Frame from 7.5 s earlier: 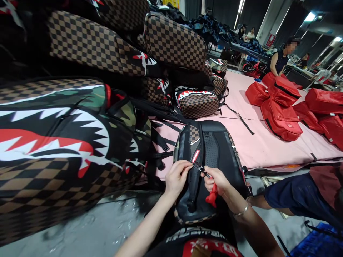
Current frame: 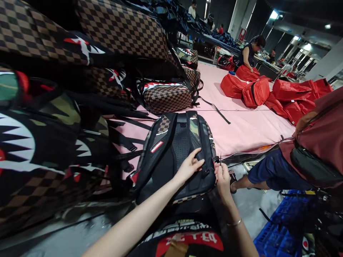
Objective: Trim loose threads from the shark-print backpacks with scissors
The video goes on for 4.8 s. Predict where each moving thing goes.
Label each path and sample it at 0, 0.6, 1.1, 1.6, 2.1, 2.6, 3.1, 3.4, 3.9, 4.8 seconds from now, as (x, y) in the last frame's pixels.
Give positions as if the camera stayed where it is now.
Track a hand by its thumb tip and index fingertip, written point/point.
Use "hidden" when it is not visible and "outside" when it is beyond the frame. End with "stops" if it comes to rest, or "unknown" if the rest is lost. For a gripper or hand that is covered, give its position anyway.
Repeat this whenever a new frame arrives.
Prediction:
checkered shark-print backpack with black back panel: (178, 156) (172, 155) (167, 156) (168, 155) (167, 154) (169, 154) (167, 156) (166, 155) (166, 156) (175, 156)
thread scissors with red ribbon: (220, 163) (193, 168) (191, 164) (185, 167) (184, 166) (180, 154) (185, 163) (188, 168) (186, 168) (215, 159)
left hand: (205, 160)/(201, 149) (178, 168)/(182, 160) (166, 173)/(165, 159) (169, 175)/(169, 161) (168, 174)/(168, 161) (163, 172)/(167, 166) (159, 174)/(165, 166) (158, 174)/(163, 165) (161, 175)/(165, 166) (160, 181)/(161, 174)
right hand: (220, 167)/(216, 167) (182, 175)/(185, 173) (191, 167)/(189, 163) (187, 168)/(182, 164) (186, 167)/(182, 167) (168, 157)/(171, 162) unknown

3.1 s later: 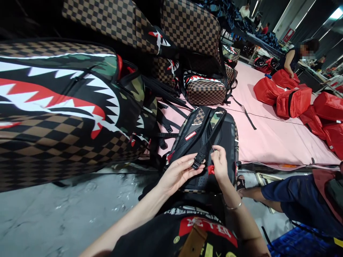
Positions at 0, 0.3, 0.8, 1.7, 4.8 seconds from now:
checkered shark-print backpack with black back panel: (204, 148) (204, 147) (204, 147) (207, 148) (221, 114)
thread scissors with red ribbon: (215, 158) (217, 164) (214, 164) (241, 163) (225, 154)
left hand: (195, 162)/(199, 156) (195, 162)/(198, 154) (197, 163)/(199, 156) (191, 168)/(192, 161) (193, 126)/(193, 120)

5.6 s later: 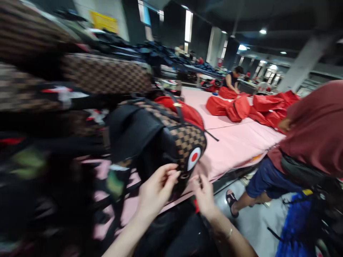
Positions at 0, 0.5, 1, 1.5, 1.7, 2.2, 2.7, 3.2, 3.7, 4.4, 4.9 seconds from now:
thread scissors with red ribbon: (200, 184) (196, 179) (192, 173) (186, 175) (186, 172) (188, 170) (187, 167) (184, 165) (183, 164) (184, 164) (188, 160)

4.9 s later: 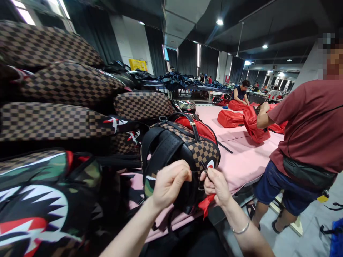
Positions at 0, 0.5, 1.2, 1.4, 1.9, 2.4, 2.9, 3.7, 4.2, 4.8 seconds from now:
checkered shark-print backpack with black back panel: (181, 161) (181, 163) (181, 161) (181, 161) (181, 161) (181, 161) (180, 161) (181, 165) (193, 170) (198, 178)
thread scissors with red ribbon: (206, 171) (210, 152) (217, 146) (216, 160) (207, 172) (205, 170) (205, 169) (223, 154) (250, 133) (214, 173)
left hand: (188, 171)/(189, 183) (195, 136)/(194, 139) (185, 157)/(183, 166) (196, 171)/(191, 165) (189, 163)/(191, 167) (190, 170)/(190, 166) (193, 164)/(196, 166) (145, 148)/(149, 145) (200, 200)/(204, 180) (188, 170)/(191, 163)
right hand: (209, 168)/(203, 179) (207, 153)/(209, 153) (214, 151)/(215, 153) (212, 160)/(213, 160) (206, 176)/(207, 170) (205, 174)/(205, 168) (206, 174)/(204, 167) (217, 154)/(221, 147) (244, 133)/(241, 131) (218, 171)/(209, 169)

